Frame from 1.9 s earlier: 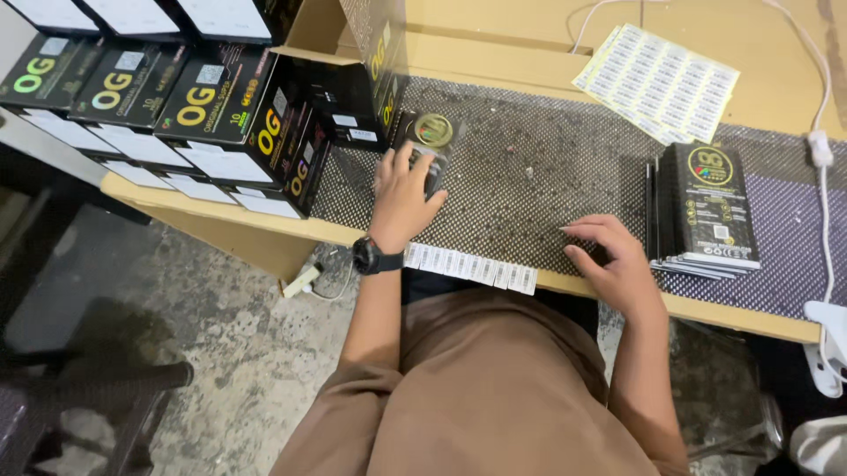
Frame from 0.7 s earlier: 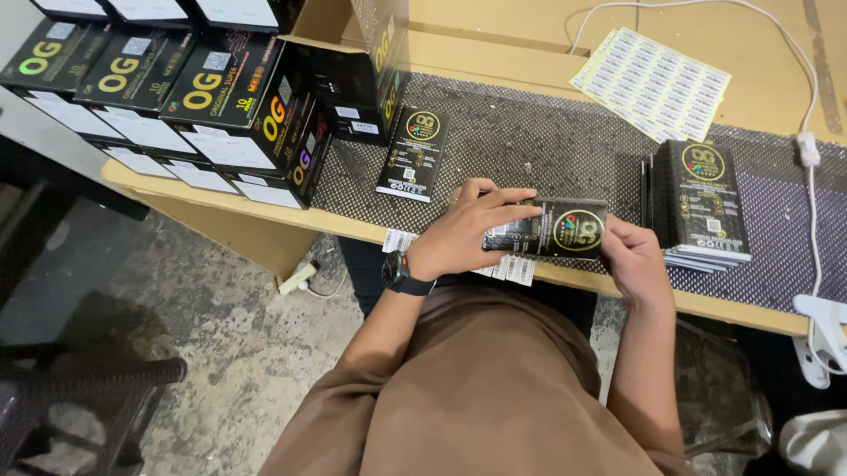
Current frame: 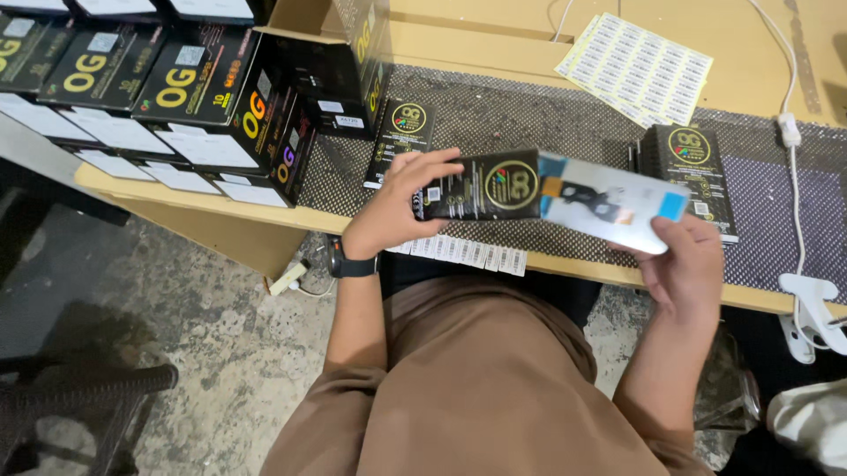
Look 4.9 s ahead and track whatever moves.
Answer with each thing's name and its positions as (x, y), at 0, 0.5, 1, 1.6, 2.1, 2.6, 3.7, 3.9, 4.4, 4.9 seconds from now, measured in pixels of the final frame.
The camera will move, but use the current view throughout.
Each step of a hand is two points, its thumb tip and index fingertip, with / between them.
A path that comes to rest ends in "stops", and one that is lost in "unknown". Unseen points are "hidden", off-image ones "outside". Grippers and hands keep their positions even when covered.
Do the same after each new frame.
black OG packaging sleeve: (479, 186) (505, 161) (490, 169) stops
phone screen with flex cable: (611, 206) (614, 210) (590, 194) (550, 88) (576, 93) (565, 127) (552, 135) (550, 134) (541, 130) (539, 128)
left hand: (443, 222)/(463, 171) (511, 195)/(484, 147) (552, 231)/(579, 189) (531, 182)/(536, 96) (559, 203)/(560, 106) (535, 229)/(533, 133) (520, 228)/(522, 144) (530, 205)/(535, 127) (523, 193)/(531, 129) (520, 199)/(528, 127)
right hand: (656, 223)/(647, 237) (684, 215)/(676, 239) (632, 144)/(628, 162) (577, 215)/(525, 232) (558, 219)/(542, 244) (557, 223)/(549, 235) (527, 228)/(531, 221) (525, 229)/(530, 223) (535, 226)/(530, 241) (533, 221)/(535, 260)

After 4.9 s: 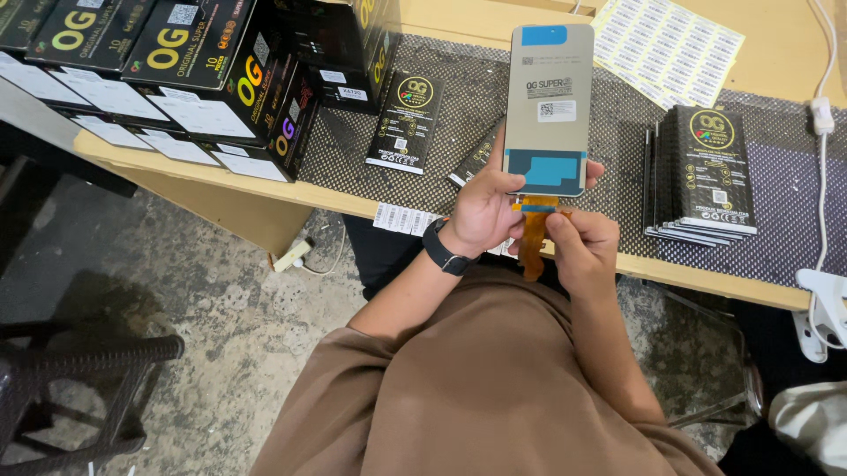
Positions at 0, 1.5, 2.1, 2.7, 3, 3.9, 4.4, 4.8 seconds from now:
phone screen with flex cable: (549, 111) (555, 123) (560, 123) (568, 125) (576, 131) (546, 128) (560, 130) (579, 192)
left hand: (525, 186)/(538, 109) (542, 192)/(541, 122) (540, 195)/(543, 125) (545, 207)/(551, 123) (566, 215)/(551, 134) (558, 173)/(541, 137) (555, 193)/(556, 158) (549, 263)/(572, 219)
right hand: (538, 211)/(538, 252) (562, 264)/(577, 223) (553, 255)/(570, 222) (568, 259)/(567, 228) (598, 219)/(592, 207) (525, 205)/(585, 118) (561, 215)/(563, 194) (589, 215)/(573, 202)

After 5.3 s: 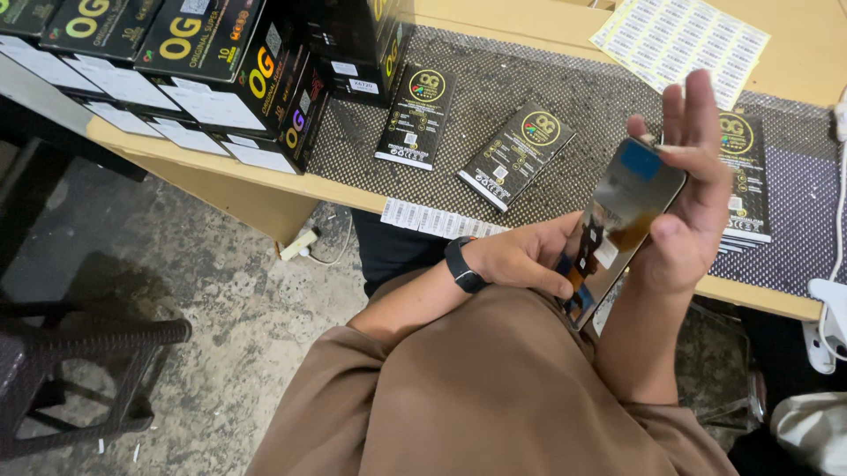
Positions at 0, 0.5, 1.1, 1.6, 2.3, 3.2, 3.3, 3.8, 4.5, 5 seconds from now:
phone screen with flex cable: (613, 231) (619, 232) (583, 149) (593, 154) (628, 177) (594, 242) (590, 246) (574, 256) (587, 235) (587, 236)
left hand: (570, 295)/(611, 242) (576, 294)/(620, 229) (575, 219)/(576, 172) (577, 219)/(572, 148) (605, 264)/(635, 243) (607, 254)/(625, 255) (610, 247)/(628, 245) (595, 232)/(615, 230) (569, 222)/(575, 188) (566, 192)/(571, 187)
right hand: (658, 223)/(657, 163) (667, 222)/(666, 155) (617, 203)/(616, 169) (592, 194)/(664, 122) (622, 183)/(617, 137) (590, 256)/(613, 169) (584, 261)/(607, 177) (571, 266)/(614, 176) (575, 254)/(657, 182) (577, 249)/(638, 173)

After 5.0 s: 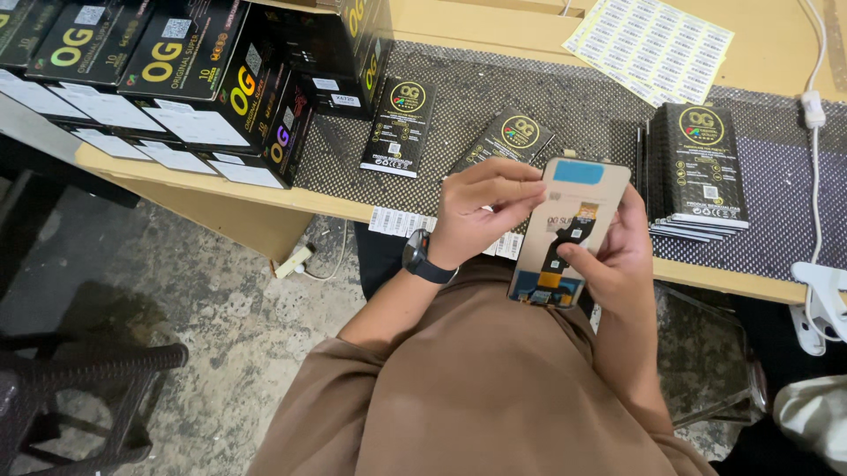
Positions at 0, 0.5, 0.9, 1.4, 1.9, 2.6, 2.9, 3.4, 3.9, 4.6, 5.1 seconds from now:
phone screen with flex cable: (568, 233) (554, 224) (571, 216) (620, 197) (634, 187) (613, 170) (616, 174) (608, 161) (570, 127) (583, 139) (569, 159)
clear printed protective film: hidden hidden hidden hidden hidden (613, 170) (616, 174) (592, 171) (568, 170) (569, 208) (551, 241)
left hand: (542, 191)/(546, 186) (549, 168)/(538, 157) (507, 149)/(513, 149) (537, 197)/(543, 203) (550, 215)/(559, 213) (537, 208)/(545, 184) (547, 219)/(554, 194) (546, 203)/(546, 177) (504, 181)/(502, 158) (499, 188)/(501, 163) (483, 200)/(484, 159)
right hand: (561, 247)/(613, 170) (546, 236)/(592, 170) (561, 223)/(604, 168) (630, 195)/(654, 167) (691, 208)/(671, 148) (704, 178)/(702, 178) (699, 172)/(702, 173) (575, 198)/(572, 202) (617, 209)/(623, 208) (646, 236)/(643, 237) (641, 254)/(635, 250)

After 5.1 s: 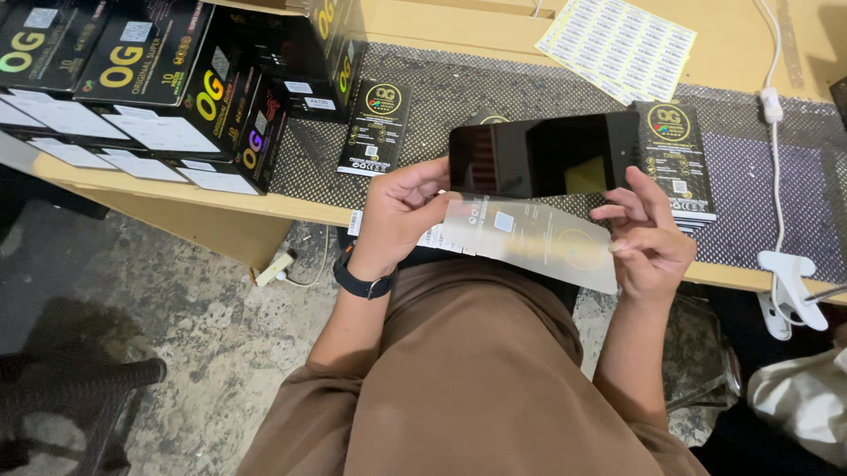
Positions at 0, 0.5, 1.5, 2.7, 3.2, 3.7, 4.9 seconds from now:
phone screen with flex cable: (544, 156) (547, 170) (570, 203) (572, 213) (579, 194) (559, 190) (552, 219)
clear printed protective film: (529, 238) (528, 246) (553, 284) (570, 294) (553, 261) (559, 190) (552, 223)
left hand: (460, 199)/(460, 158) (456, 201)/(447, 146) (467, 238)/(460, 177) (469, 256)/(460, 189) (473, 210)/(466, 158) (475, 206)/(472, 147) (480, 195)/(483, 200)
right hand: (617, 247)/(611, 244) (620, 258)/(618, 254) (647, 287)/(650, 282) (660, 295)/(656, 286) (652, 280)/(658, 272) (660, 225)/(672, 201) (631, 245)/(635, 240)

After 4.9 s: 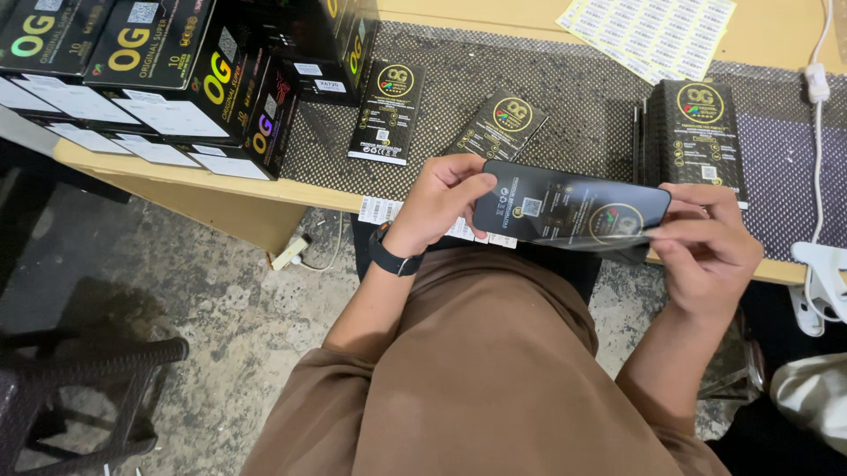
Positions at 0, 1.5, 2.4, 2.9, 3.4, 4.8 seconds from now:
phone screen with flex cable: (570, 208) (565, 161) (559, 117) (571, 128) (586, 133) (604, 152)
clear printed protective film: (570, 212) (565, 161) (559, 117) (571, 128) (586, 133) (604, 152)
left hand: (494, 182)/(498, 187) (499, 167)/(507, 149) (514, 179)/(503, 157) (539, 202)/(522, 182) (546, 203)/(529, 180) (549, 216)/(539, 196)
right hand: (655, 236)/(658, 230) (628, 205)/(633, 174) (554, 197)/(556, 169) (552, 192)/(552, 186) (593, 178)/(549, 180) (674, 125)/(635, 114)

